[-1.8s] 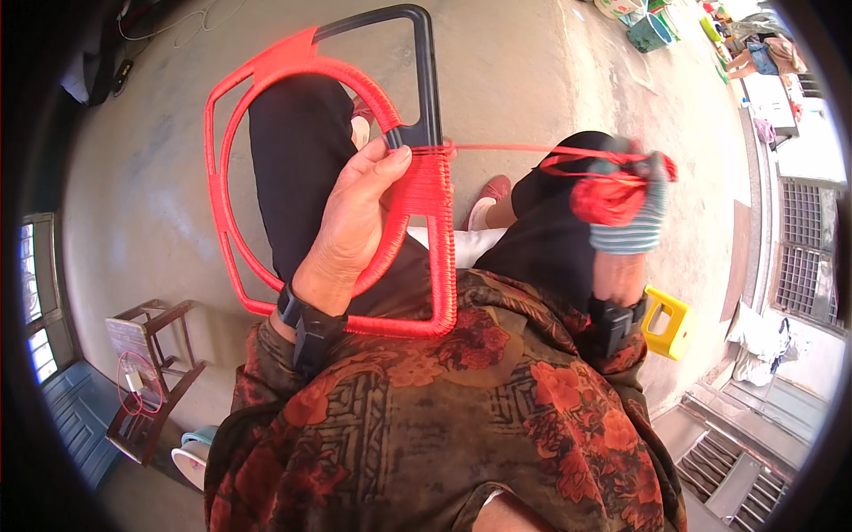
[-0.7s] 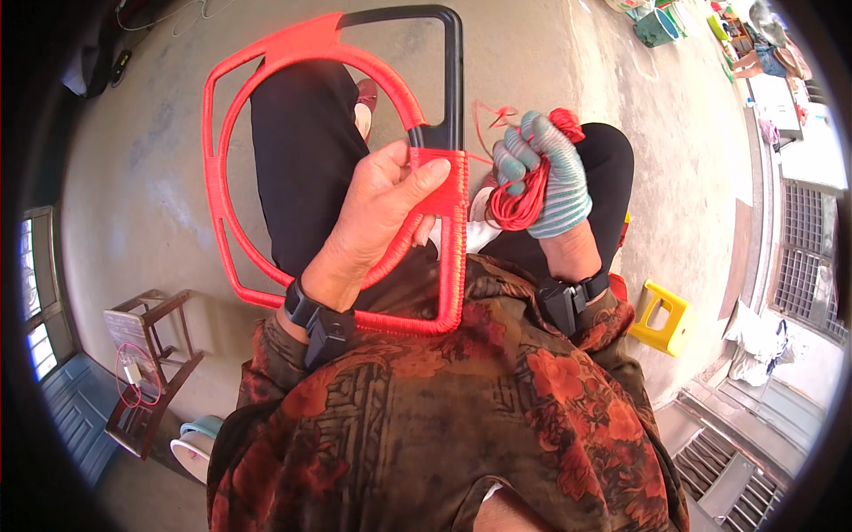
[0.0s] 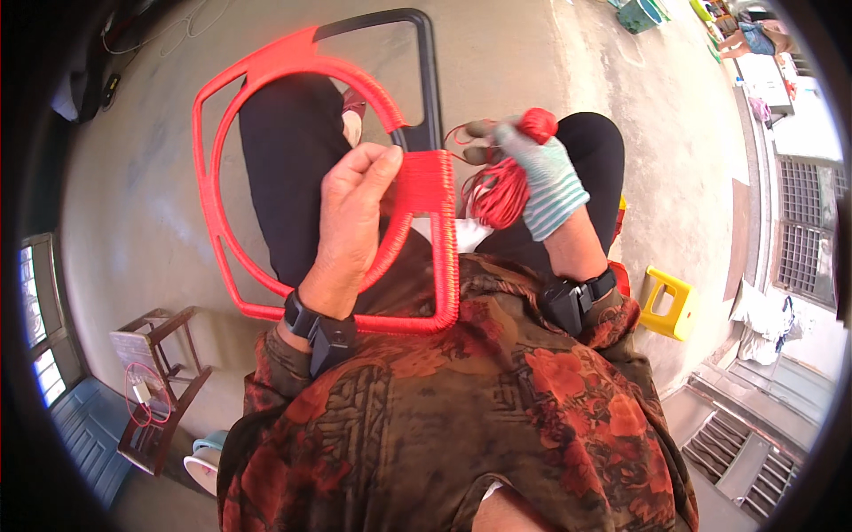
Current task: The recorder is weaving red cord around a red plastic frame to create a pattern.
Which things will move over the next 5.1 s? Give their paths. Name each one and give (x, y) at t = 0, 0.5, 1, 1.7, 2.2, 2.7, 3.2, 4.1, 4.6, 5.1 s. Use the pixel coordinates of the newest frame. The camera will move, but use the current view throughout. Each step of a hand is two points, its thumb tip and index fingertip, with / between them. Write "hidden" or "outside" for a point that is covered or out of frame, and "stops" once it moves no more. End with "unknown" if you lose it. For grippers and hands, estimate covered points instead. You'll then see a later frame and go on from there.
red and black cord-wrapped plastic frame: (324, 180) (306, 163) (299, 155) stops
bundle of red cord: (513, 173) (606, 224) (532, 180) (568, 151) (508, 160) (506, 151) (508, 148) (494, 153) (494, 158) (509, 144)
left hand: (391, 152)/(397, 159) (426, 126)/(420, 103) (477, 174)/(485, 138) (450, 141)/(450, 145) (458, 158)/(457, 153) (454, 146)/(453, 137) (449, 143)/(452, 144) (444, 139)/(444, 133) (443, 142)/(442, 132) (435, 143)/(431, 144)
right hand: (494, 126)/(481, 136) (581, 201)/(580, 203) (487, 177)/(496, 183) (535, 126)/(532, 125) (470, 155)/(467, 146) (462, 150)/(466, 126) (460, 150)/(473, 133) (462, 155)/(467, 130) (467, 161)/(466, 135) (473, 137)/(478, 123)

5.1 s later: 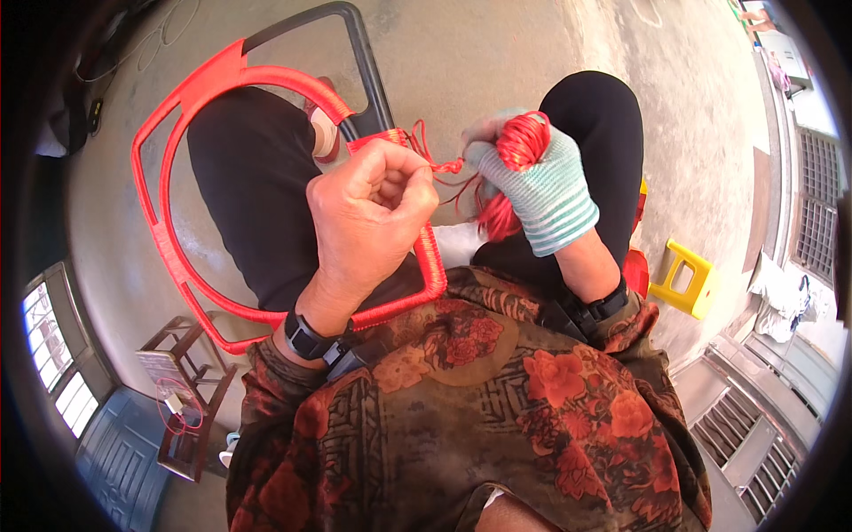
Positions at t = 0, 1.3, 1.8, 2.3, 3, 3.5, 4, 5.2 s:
bundle of red cord: (514, 166) (534, 169) (553, 201) (593, 160) (514, 178) (509, 182) (523, 163) (507, 185)
left hand: (422, 174)/(417, 178) (422, 173)/(421, 178) (414, 172)/(416, 174) (409, 170)/(407, 172) (407, 168)/(411, 172) (413, 164)/(419, 162) (423, 180)/(419, 176) (431, 188)/(435, 183)
right hand: (469, 162)/(475, 139) (485, 153)/(495, 128) (552, 153)/(532, 147) (600, 93)/(590, 70) (467, 175)/(471, 164) (458, 175)/(464, 167) (473, 150)/(474, 125) (459, 168)/(466, 174)

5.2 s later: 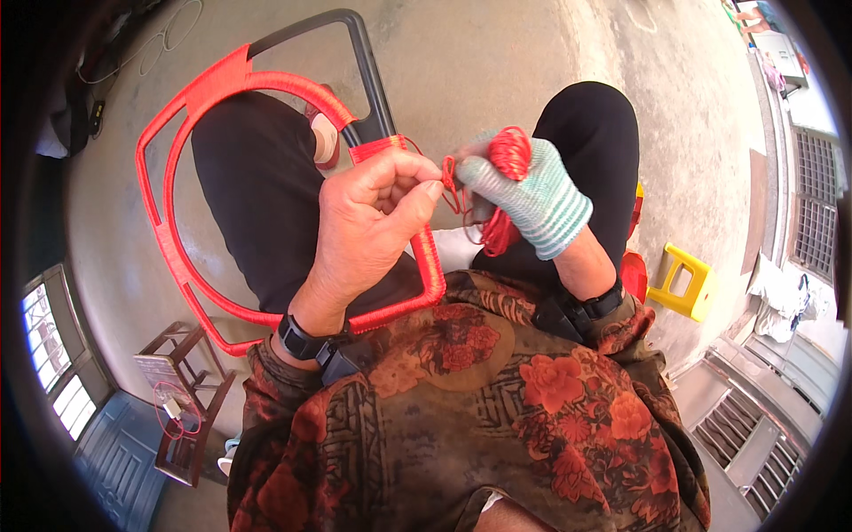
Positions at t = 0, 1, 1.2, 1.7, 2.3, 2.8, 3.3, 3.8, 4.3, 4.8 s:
bundle of red cord: (506, 184) (505, 192) (503, 194) (539, 155) (508, 182) (522, 180) (490, 193) (535, 185) (515, 202) (657, 222)
left hand: (432, 186)/(436, 182) (428, 182)/(430, 156) (431, 189)/(435, 162) (428, 179)/(430, 170) (434, 182)/(428, 180) (416, 176)/(418, 181) (421, 185)/(419, 187) (406, 174)/(406, 182) (408, 193)/(407, 192) (316, 164)/(322, 163)
right hand: (459, 167)/(466, 174) (470, 155)/(461, 165) (467, 159)/(460, 167) (493, 129)/(505, 115) (461, 177)/(466, 165) (480, 164)/(478, 163) (447, 185)/(446, 158) (499, 155)/(495, 149) (482, 165)/(481, 169) (678, 180)/(667, 171)

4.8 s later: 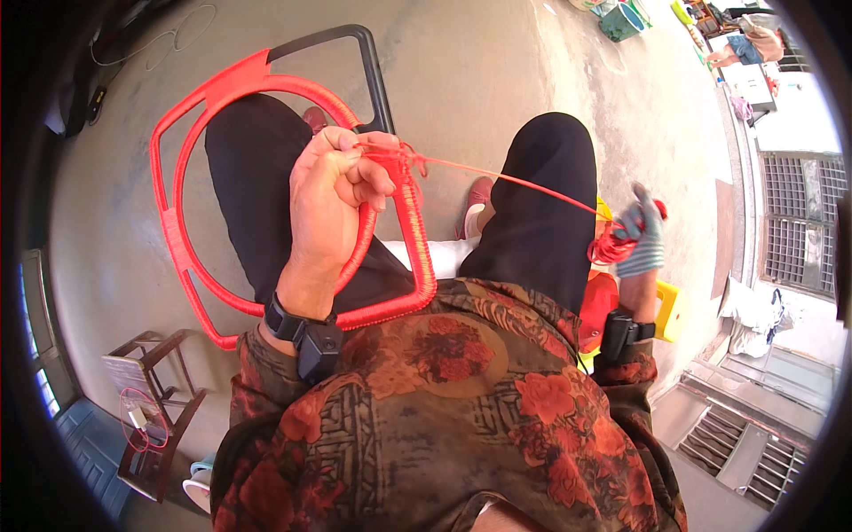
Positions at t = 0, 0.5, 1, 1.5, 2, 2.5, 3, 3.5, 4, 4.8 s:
bundle of red cord: (626, 233) (666, 281) (460, 192) (480, 189) (488, 192) (492, 185) (481, 197) (487, 183) (495, 204) (478, 173)
left hand: (345, 150)/(352, 149) (345, 143)/(351, 139) (361, 145)/(366, 143) (430, 178)/(425, 159) (427, 168)/(430, 166) (435, 169)/(431, 163) (430, 179)/(431, 172) (422, 171)/(424, 173) (421, 166)/(422, 165) (451, 166)/(444, 160)
right hand: (643, 193)/(633, 188) (689, 258)/(682, 263) (424, 191)/(426, 176) (441, 175)/(440, 167) (451, 175)/(449, 169) (454, 171)/(456, 165) (454, 195)/(455, 167) (447, 175)/(455, 151) (485, 148)/(458, 144) (476, 189)/(479, 143)

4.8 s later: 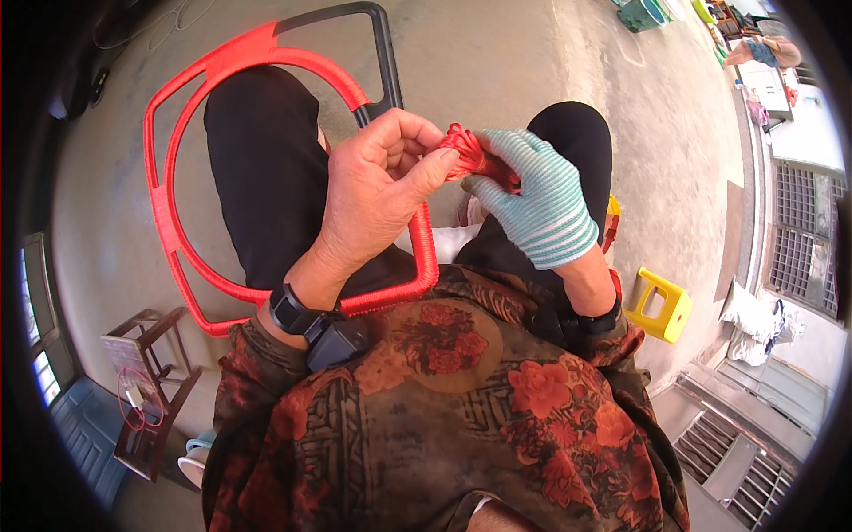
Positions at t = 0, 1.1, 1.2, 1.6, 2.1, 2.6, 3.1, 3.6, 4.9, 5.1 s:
bundle of red cord: (479, 160) (530, 161) (513, 190) (537, 140) (507, 160) (512, 159) (483, 226) (493, 284) (496, 234) (524, 203)
left hand: (448, 152)/(441, 144) (442, 150)/(449, 160) (422, 130)/(434, 142) (468, 209)/(461, 211) (461, 218)/(461, 221) (456, 216)/(456, 219) (458, 211)/(454, 214) (482, 220)/(477, 222) (473, 202)/(466, 209) (465, 194)/(459, 203)
right hand: (476, 177)/(483, 127) (522, 169)/(544, 131) (506, 209)/(522, 169) (523, 146)/(557, 131) (507, 184)/(530, 147) (503, 187)/(517, 161) (483, 250)/(493, 218) (503, 307)/(501, 260) (502, 253)/(496, 210) (517, 208)/(512, 179)

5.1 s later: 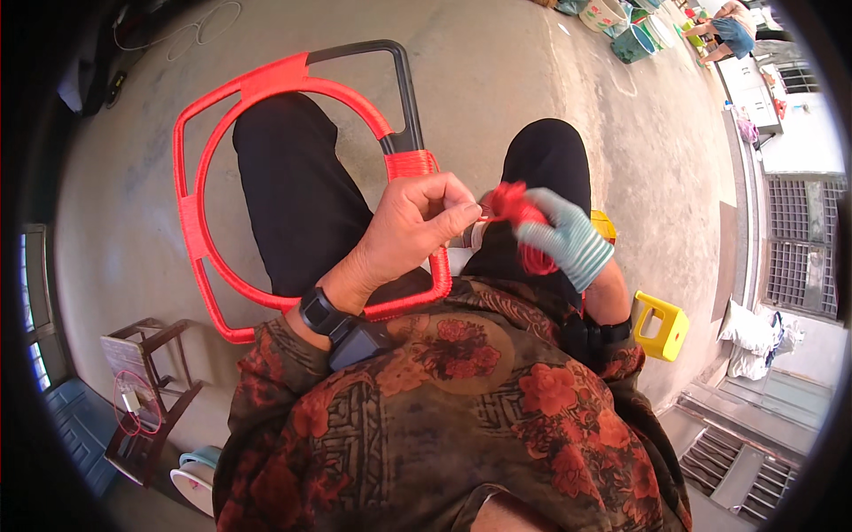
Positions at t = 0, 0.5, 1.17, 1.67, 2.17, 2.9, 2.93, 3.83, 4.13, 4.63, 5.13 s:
bundle of red cord: (524, 223) (641, 197) (634, 200) (364, 189) (354, 154) (576, 189) (558, 195) (547, 198) (646, 215) (605, 217) (442, 205)
left hand: (477, 211)/(471, 219) (378, 141)/(377, 140) (385, 159)/(400, 177) (380, 179)/(356, 144) (383, 178)/(390, 161) (392, 177)/(395, 161) (392, 178)/(395, 165) (391, 166)/(402, 169) (398, 170)/(411, 180) (393, 168)/(422, 191) (379, 176)/(385, 164)
right hand: (519, 227)/(514, 202) (664, 179)/(646, 161) (634, 207)/(640, 189) (423, 158)/(400, 136) (412, 191)/(400, 174) (597, 151)/(558, 129) (574, 150)/(536, 132) (525, 173)/(519, 162) (679, 197)/(665, 185) (620, 195)/(600, 171) (427, 157)/(436, 125)

